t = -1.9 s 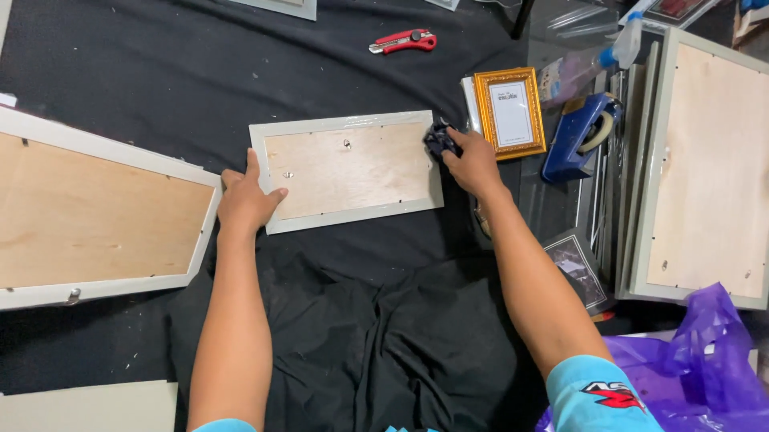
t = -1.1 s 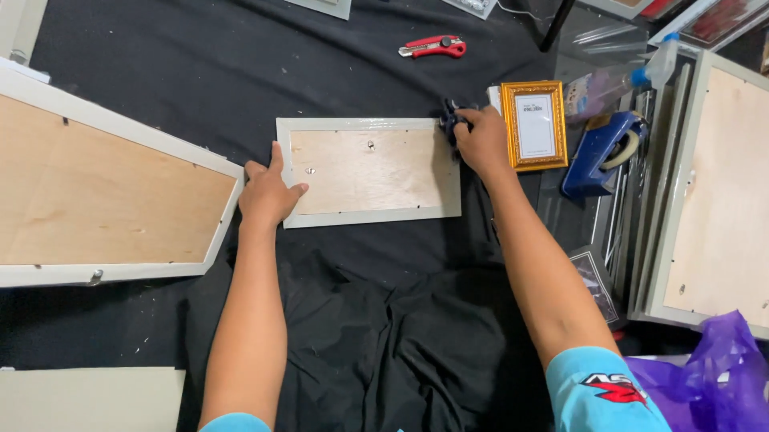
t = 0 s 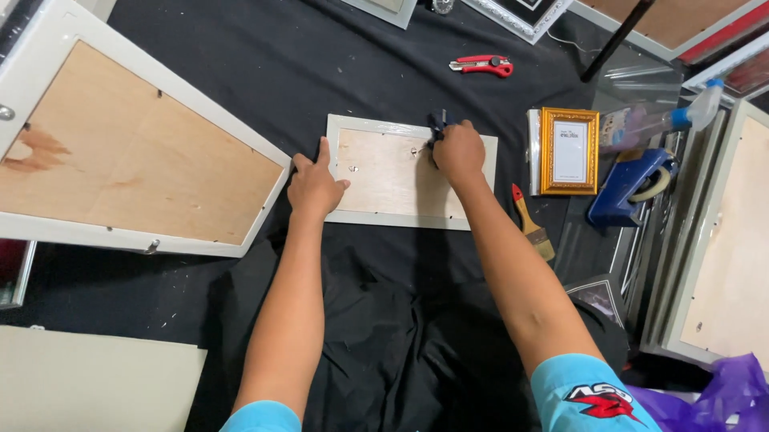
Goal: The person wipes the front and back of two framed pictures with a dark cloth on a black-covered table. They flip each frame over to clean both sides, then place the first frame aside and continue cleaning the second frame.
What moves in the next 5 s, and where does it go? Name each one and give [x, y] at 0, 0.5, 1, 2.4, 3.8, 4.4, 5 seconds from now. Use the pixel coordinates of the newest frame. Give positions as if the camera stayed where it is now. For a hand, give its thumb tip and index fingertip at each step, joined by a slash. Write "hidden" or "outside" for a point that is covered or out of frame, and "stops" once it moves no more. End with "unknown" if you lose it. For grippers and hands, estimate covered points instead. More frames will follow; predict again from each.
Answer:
dark navy cloth: [436, 132] [405, 128] [370, 128] [361, 170] [436, 236] [473, 223] [495, 203]
left hand: [347, 183]/[322, 144] [346, 182]/[322, 143] [346, 181]/[322, 143] [329, 154]/[323, 133] [351, 204]/[327, 148] stops
right hand: [444, 142]/[441, 134] [405, 141]/[407, 138] [376, 136]/[373, 122] [346, 197]/[342, 178] [441, 245]/[445, 240] [481, 242]/[481, 217] [507, 201]/[511, 197]

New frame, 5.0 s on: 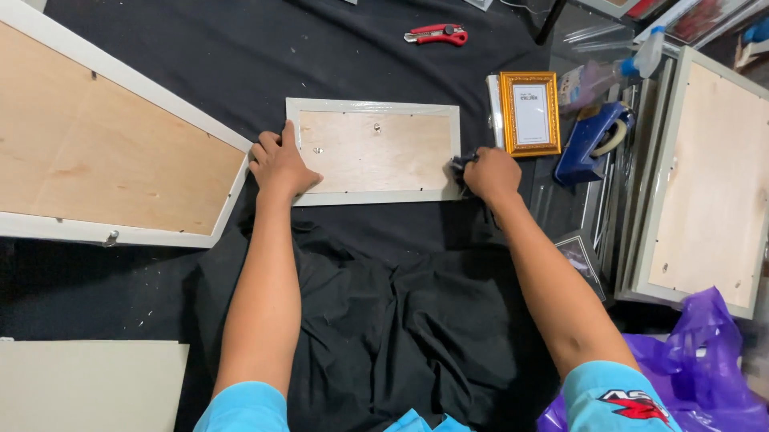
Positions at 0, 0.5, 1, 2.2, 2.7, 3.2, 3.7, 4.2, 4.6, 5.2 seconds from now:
dark navy cloth: [461, 170] [429, 134] [367, 171] [472, 221] stops
paintbrush with red-tipped wooden handle: [501, 194] [501, 194] [501, 194] [487, 173] [514, 168] [511, 163] [461, 171] [452, 169] [405, 165] [348, 161]
left hand: [319, 180]/[287, 126] [317, 179]/[287, 126] [300, 158]/[289, 124] [335, 204]/[291, 145] [333, 205]/[300, 161] [333, 191]/[301, 159] [334, 204]/[299, 163] [301, 183]/[284, 159] [291, 174]/[278, 154] [283, 170]/[274, 153]
right hand: [473, 167]/[477, 163] [441, 144]/[440, 132] [367, 179]/[363, 167] [485, 186]/[499, 174] [511, 161]/[514, 160] [511, 149]/[510, 161] [461, 158]/[463, 169] [452, 155]/[454, 169] [402, 158]/[408, 170] [344, 156]/[346, 163]

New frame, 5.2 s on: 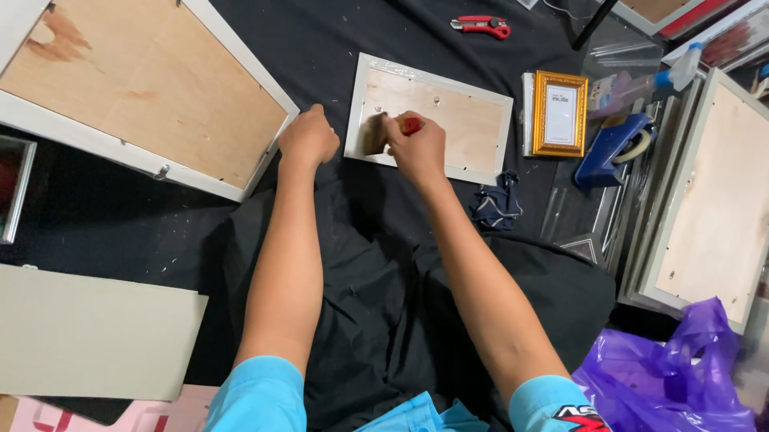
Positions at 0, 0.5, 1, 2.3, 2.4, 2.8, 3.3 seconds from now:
paintbrush with red-tipped wooden handle: [392, 130] [450, 125] [491, 160] [391, 160] [378, 154] [408, 137] [509, 151]
left hand: [326, 132]/[317, 115] [328, 133]/[317, 115] [333, 133]/[321, 115] [329, 129]/[320, 112] [330, 130]/[321, 113] [332, 132]/[323, 115] [343, 131]/[336, 117]
right hand: [389, 124]/[388, 132] [451, 114]/[451, 120] [497, 159]/[490, 171] [392, 155]/[390, 156] [382, 151]/[378, 152] [419, 134]/[413, 131] [513, 141]/[513, 146]

